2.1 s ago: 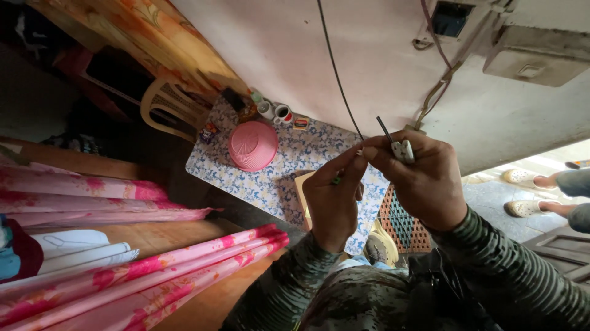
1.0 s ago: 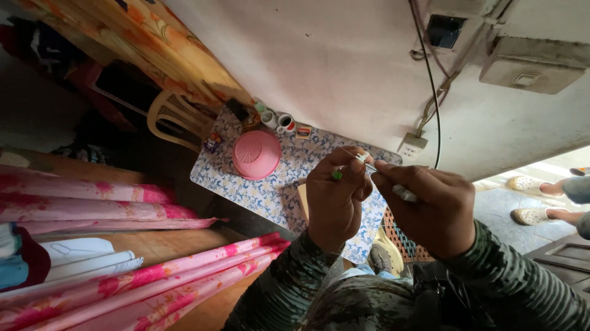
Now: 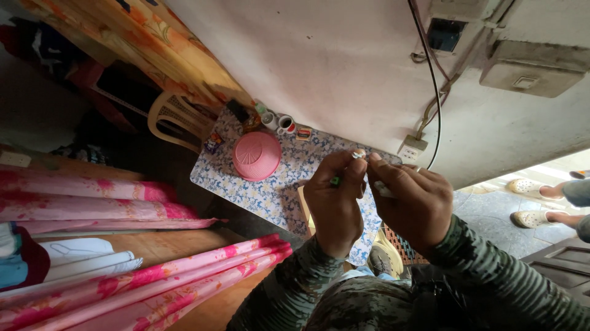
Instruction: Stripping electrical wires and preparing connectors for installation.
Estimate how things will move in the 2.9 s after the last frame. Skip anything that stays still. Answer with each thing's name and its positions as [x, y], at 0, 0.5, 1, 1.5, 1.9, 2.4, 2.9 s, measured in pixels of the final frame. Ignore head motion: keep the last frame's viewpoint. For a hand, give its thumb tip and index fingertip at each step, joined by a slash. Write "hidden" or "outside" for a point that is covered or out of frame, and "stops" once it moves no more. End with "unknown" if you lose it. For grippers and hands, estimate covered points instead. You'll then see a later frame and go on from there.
thin black cable: [438, 101] [427, 95] [433, 99] [414, 90] [381, 92] [387, 92] [394, 89]
white plastic cable guide tool: [383, 189] [374, 185] [368, 184] [392, 172] [403, 170] [399, 175] [408, 176]
small green connector: [335, 181] [333, 174] [334, 172] [343, 175] [347, 180] [348, 180] [340, 182]
small white connector cap: [358, 155] [350, 154] [349, 152] [360, 147] [369, 149] [367, 151] [368, 156]
left hand: [361, 164]/[359, 157] [352, 160]/[354, 155] [350, 155]/[352, 151] [358, 153]/[357, 144] [371, 157]/[365, 148] [370, 155]/[360, 147] [365, 164]/[362, 158]

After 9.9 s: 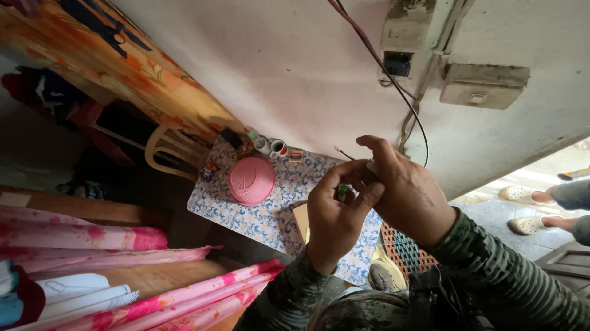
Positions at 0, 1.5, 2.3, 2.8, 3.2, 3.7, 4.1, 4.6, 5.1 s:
thin black cable: [408, 104] [381, 99] [377, 94] [375, 86] [388, 84] [356, 82] [312, 78] [370, 196] [222, 123]
white plastic cable guide tool: [372, 169] [344, 178] [341, 147] [331, 146] [352, 158] [342, 143] [338, 140] [341, 139] [348, 135]
small green connector: [342, 191] [313, 198] [319, 177] [307, 170] [312, 167] [319, 166] [306, 154] [309, 153] [323, 160]
small white connector cap: hidden [366, 168] [381, 152] [373, 123] [350, 127] [378, 104] [378, 113] [363, 127] hidden
left hand: [378, 187]/[370, 167] [339, 181]/[331, 167] [339, 154]/[342, 143] [327, 149]/[332, 137] [337, 160]/[345, 150] [327, 151]/[337, 124] [324, 137]/[321, 115] [331, 135]/[333, 114] [346, 136]/[347, 111]
right hand: [362, 178]/[364, 140] [362, 196]/[362, 180] [360, 172]/[367, 157] [383, 153]/[367, 144] [373, 158]/[366, 146] [380, 149]/[374, 134] [391, 154]/[386, 148] [382, 155]/[374, 155] [363, 160]/[363, 163]

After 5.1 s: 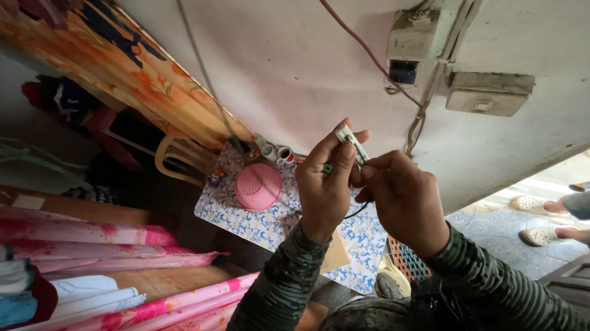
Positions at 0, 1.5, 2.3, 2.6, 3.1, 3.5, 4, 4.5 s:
thin black cable: [230, 133] [244, 125] [324, 159] [361, 175] [356, 175] [351, 175] [346, 175] [331, 169]
white plastic cable guide tool: [351, 144] [360, 145] [402, 205] [412, 200] [410, 213] [391, 220] [388, 215] [385, 222]
small green connector: [327, 168] [336, 162] [381, 219] [392, 217] [388, 229] [372, 235] [367, 233] [360, 238]
left hand: [349, 145]/[350, 121] [360, 142]/[365, 133] [412, 210]/[405, 210] [423, 210]/[414, 211] [422, 220]/[417, 210] [406, 225]/[399, 215] [401, 223]/[395, 212] [393, 229]/[386, 214]
right hand: [366, 169]/[366, 171] [370, 167]/[372, 172] outside/[564, 314] outside outside outside outside outside

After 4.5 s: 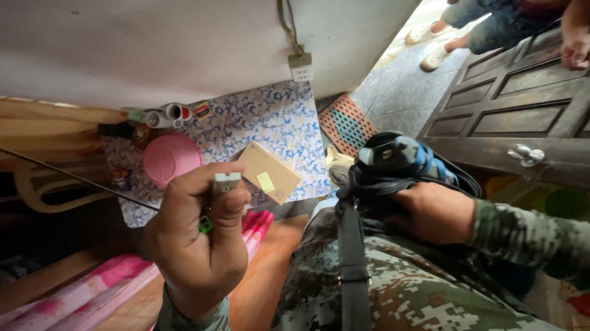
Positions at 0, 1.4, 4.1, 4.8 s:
thin black cable: [78, 178] hidden outside [31, 200]
white plastic cable guide tool: [227, 181] [141, 114] [117, 132] [112, 109]
small green connector: [205, 224] [169, 138] hidden hidden
black zippered case: hidden [308, 130] hidden [187, 114]
left hand: [237, 185]/[227, 168] [99, 116]/[132, 99] [95, 127]/[118, 113] [109, 109]/[136, 102]
right hand: [391, 221]/[384, 203] [307, 101]/[285, 113] unknown

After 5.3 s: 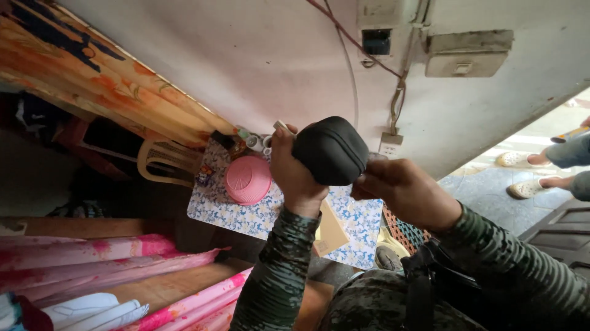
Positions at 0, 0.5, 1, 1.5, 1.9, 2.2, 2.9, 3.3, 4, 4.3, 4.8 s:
thin black cable: [350, 69] [332, 70] [270, 79] [204, 81] [277, 79] [228, 85] [306, 76] [276, 76] [321, 75] [365, 72] [348, 75]
white plastic cable guide tool: [281, 128] [278, 129] [279, 136] [292, 148] [264, 141] [293, 142] [281, 139] [288, 138] [314, 147] [295, 142] [296, 146]
black zippered case: [330, 151] [325, 152] [330, 152] [351, 142] [326, 151] [335, 159] [332, 147] [334, 155] [364, 164] [344, 156] [350, 153]
left hand: [275, 131]/[291, 130] [273, 132]/[288, 130] [276, 137]/[288, 134] [311, 153]/[312, 141] [267, 150]/[279, 142] [294, 144]/[301, 140] [274, 139]/[291, 137] [282, 139]/[299, 139] [299, 139]/[317, 138] [286, 140]/[304, 140] [286, 146]/[303, 148]
right hand: [362, 184]/[350, 175] [366, 174]/[358, 189] [380, 156]/[375, 169] [374, 143]/[378, 130] [366, 149]/[364, 141] [363, 140]/[356, 139] [376, 135]/[366, 138] [362, 132]/[364, 138] [393, 132]/[383, 139] [391, 166]/[377, 141] [350, 195]/[360, 149]

